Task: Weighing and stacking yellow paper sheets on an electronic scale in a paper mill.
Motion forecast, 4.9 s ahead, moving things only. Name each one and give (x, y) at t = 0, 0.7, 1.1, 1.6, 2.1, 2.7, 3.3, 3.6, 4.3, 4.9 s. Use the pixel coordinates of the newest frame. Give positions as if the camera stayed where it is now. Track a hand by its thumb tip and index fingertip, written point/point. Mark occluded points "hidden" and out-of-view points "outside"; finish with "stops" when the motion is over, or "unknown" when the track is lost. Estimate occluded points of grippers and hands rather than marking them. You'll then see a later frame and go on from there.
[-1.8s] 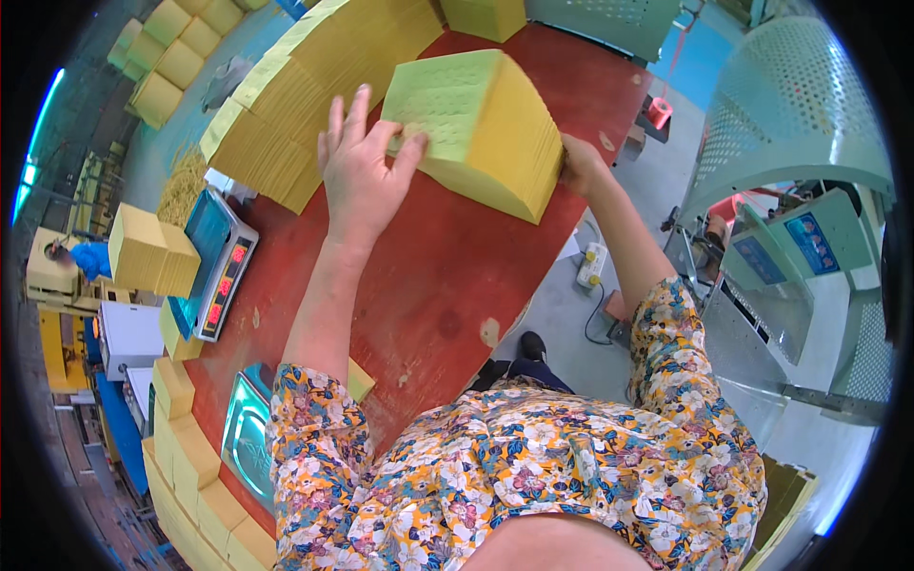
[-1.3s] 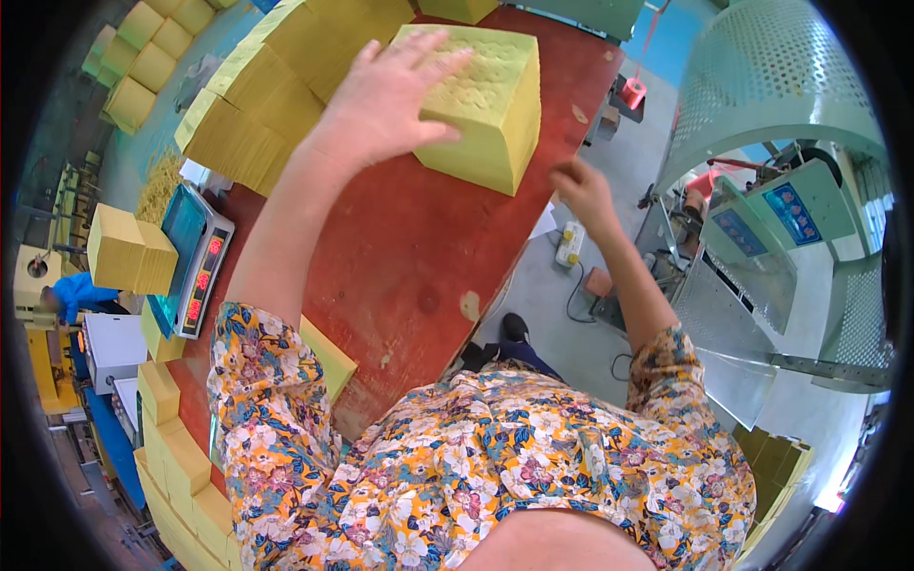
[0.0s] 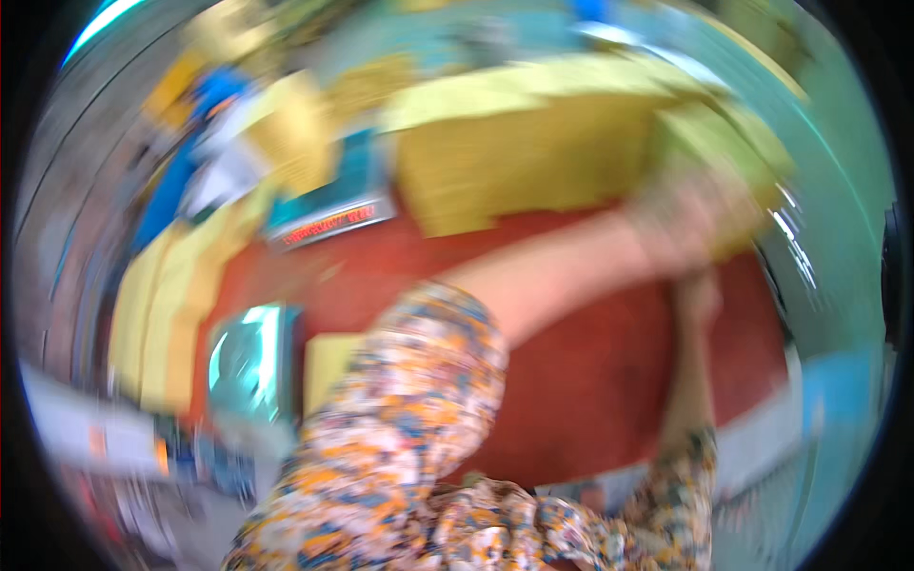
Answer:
small yellow paper stack: hidden (213, 241) (213, 241) (213, 241) (231, 221) stops
yellow paper stack: hidden (188, 298) (188, 298) (188, 298) (188, 298) (192, 298) (204, 355) (201, 408) (205, 421) (195, 434)
yellow paper stack: hidden (194, 252) (194, 252) (194, 252) (194, 252) (215, 248) (227, 296) (222, 338) (186, 375) (186, 375)
left hand: (715, 229)/(730, 216) (197, 453)/(194, 444) (177, 446)/(174, 437) (155, 395)/(152, 385) (183, 266)/(180, 253) (195, 294)/(185, 279) (205, 357)/(193, 335) (202, 412)/(184, 386) (201, 425)/(188, 402) (189, 444)/(189, 426)
right hand: (680, 262)/(688, 259) (354, 374)/(339, 366) (197, 398)/(190, 394) (207, 266)/(200, 245) (237, 235)/(225, 220) (194, 239)/(206, 232) (202, 281)/(212, 278) (194, 329)/(204, 323) (248, 459)/(249, 454) (198, 466)/(199, 455)

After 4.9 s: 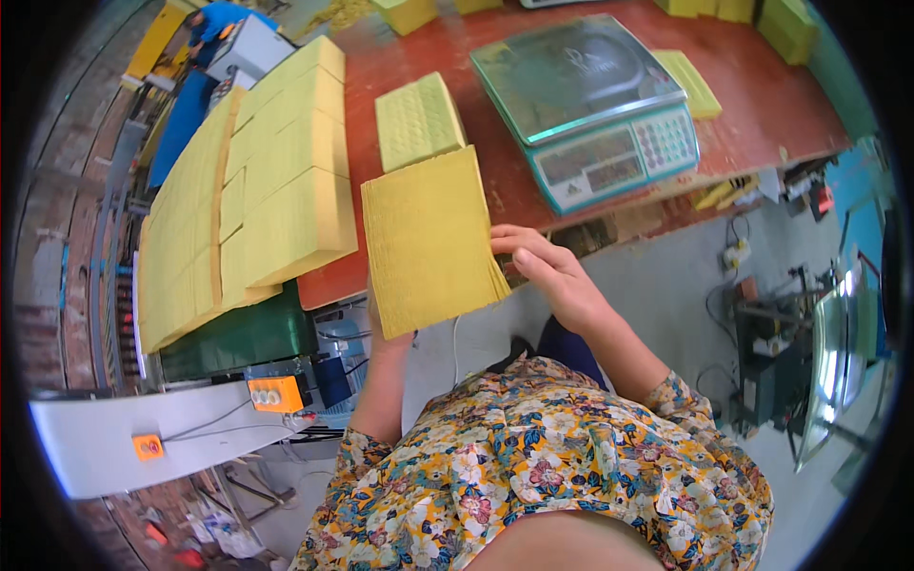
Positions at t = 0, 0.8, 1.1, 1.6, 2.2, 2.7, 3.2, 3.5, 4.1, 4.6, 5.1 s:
yellow paper stack: (431, 240) (564, 39) (569, 49) (559, 50) stops
yellow paper stack: (420, 123) (420, 123) (420, 123) (420, 123) (425, 136) (440, 197) (442, 211) (454, 219) (449, 219) (442, 238) (436, 239)
left hand: (408, 274)/(397, 243) (550, 52)/(530, 44) (518, 63)/(544, 56) (410, 99)/(375, 88) (429, 132)/(417, 120) (419, 188)/(366, 158) (458, 264)/(469, 247) (434, 260)/(449, 237) (443, 228)/(429, 230) (427, 247)/(416, 236) (419, 246)/(409, 237)
right hand: (517, 256)/(492, 245) (641, 43)/(622, 24) (614, 34)/(597, 17) (591, 48)/(576, 31) (431, 111)/(417, 77) (461, 180)/(457, 128) (432, 182)/(426, 161) (455, 191)/(460, 175) (453, 186)/(471, 173) (457, 204)/(480, 197) (454, 208)/(478, 200)

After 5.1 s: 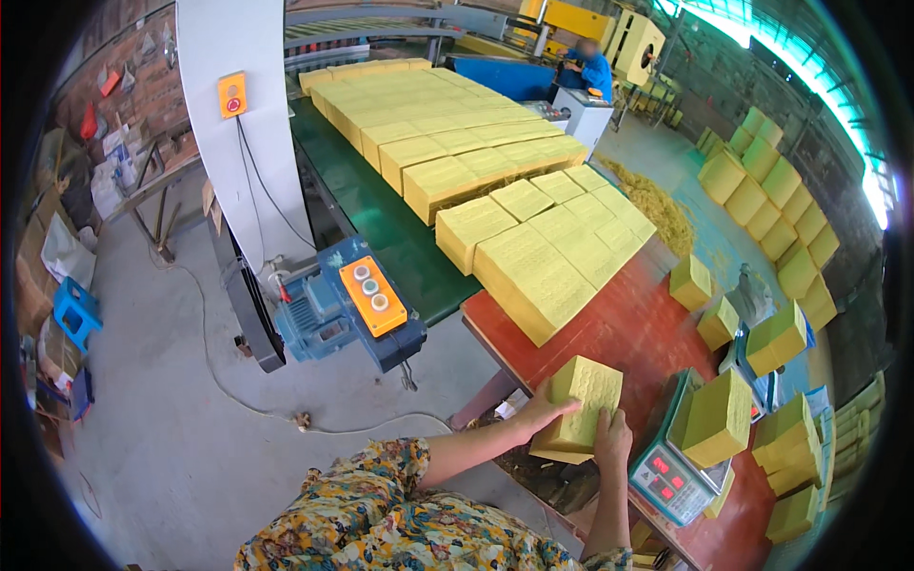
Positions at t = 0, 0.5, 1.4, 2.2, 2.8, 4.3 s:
yellow paper stack: (577, 408) (578, 410) (709, 427) (758, 391) stops
left hand: (581, 404)/(562, 383) (572, 400)/(562, 383) (671, 408)/(666, 393) (770, 363)/(747, 363) (744, 357)/(725, 357) (462, 492)/(459, 492)
right hand: (605, 411)/(610, 421) (597, 416)/(601, 424) (725, 445)/(710, 424) (754, 397)/(744, 396) (754, 400)/(742, 392) (527, 556)/(519, 550)

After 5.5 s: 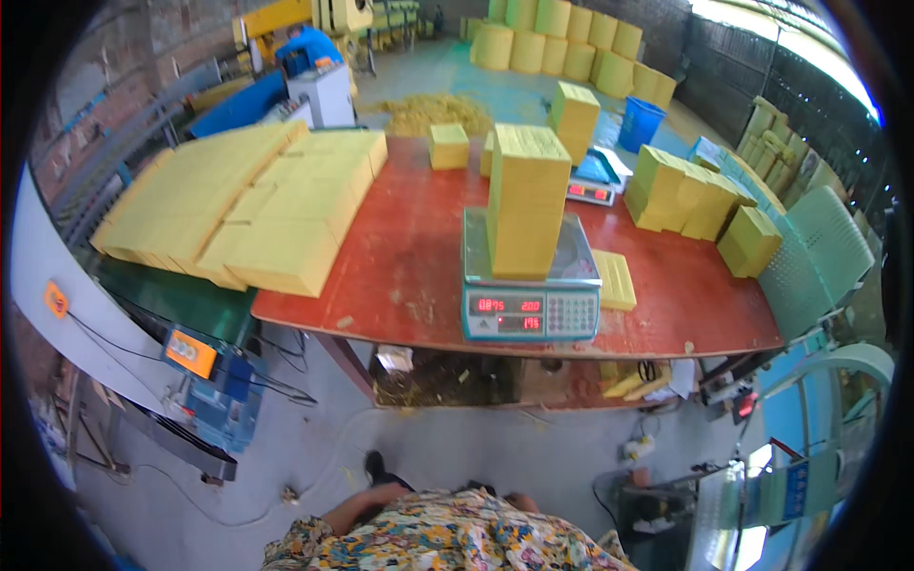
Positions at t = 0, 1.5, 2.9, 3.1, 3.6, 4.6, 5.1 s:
thin sheaf of yellow sheets: (614, 278) (614, 278) (614, 278) (614, 278) (615, 279) (645, 299) (590, 148)
left hand: (406, 509)/(417, 507) (310, 488)/(307, 485) (619, 320)/(620, 305) (616, 314)/(619, 302) (611, 306)/(613, 300) (634, 321)/(623, 301) (586, 138)/(576, 155)
right hand: (498, 498)/(502, 499) (426, 484)/(430, 485) (533, 408)/(529, 407) (567, 387)/(560, 384) (633, 363)/(623, 362) (655, 316)/(643, 311) (625, 164)/(614, 148)

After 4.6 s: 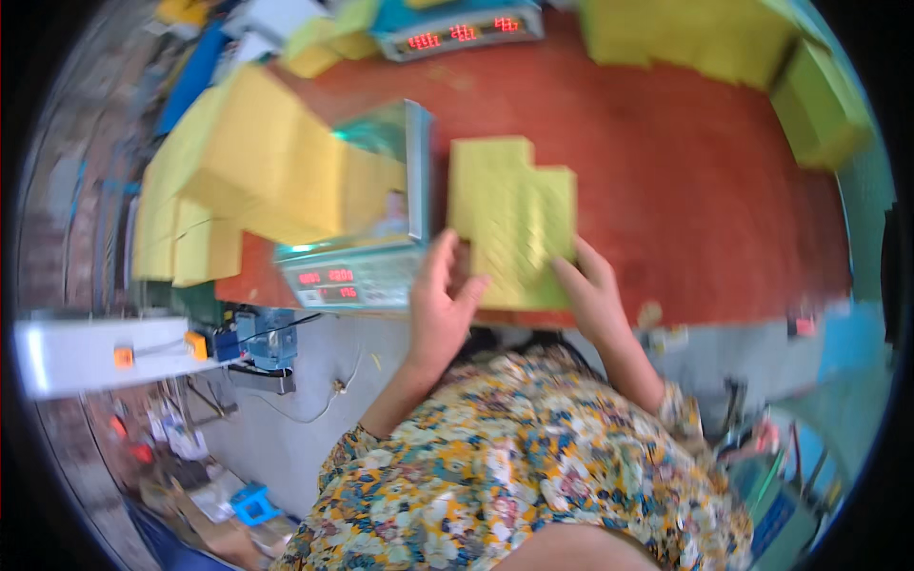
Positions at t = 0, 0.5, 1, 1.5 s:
thin sheaf of yellow sheets: (524, 237) (236, 92) (241, 93) (244, 105)
left hand: (488, 283)/(467, 248) (179, 137)/(193, 159) (210, 113)/(211, 133) (212, 122)/(212, 142)
right hand: (555, 263)/(545, 244) (262, 91)/(282, 44) (235, 91)/(251, 49) (243, 103)/(258, 68)

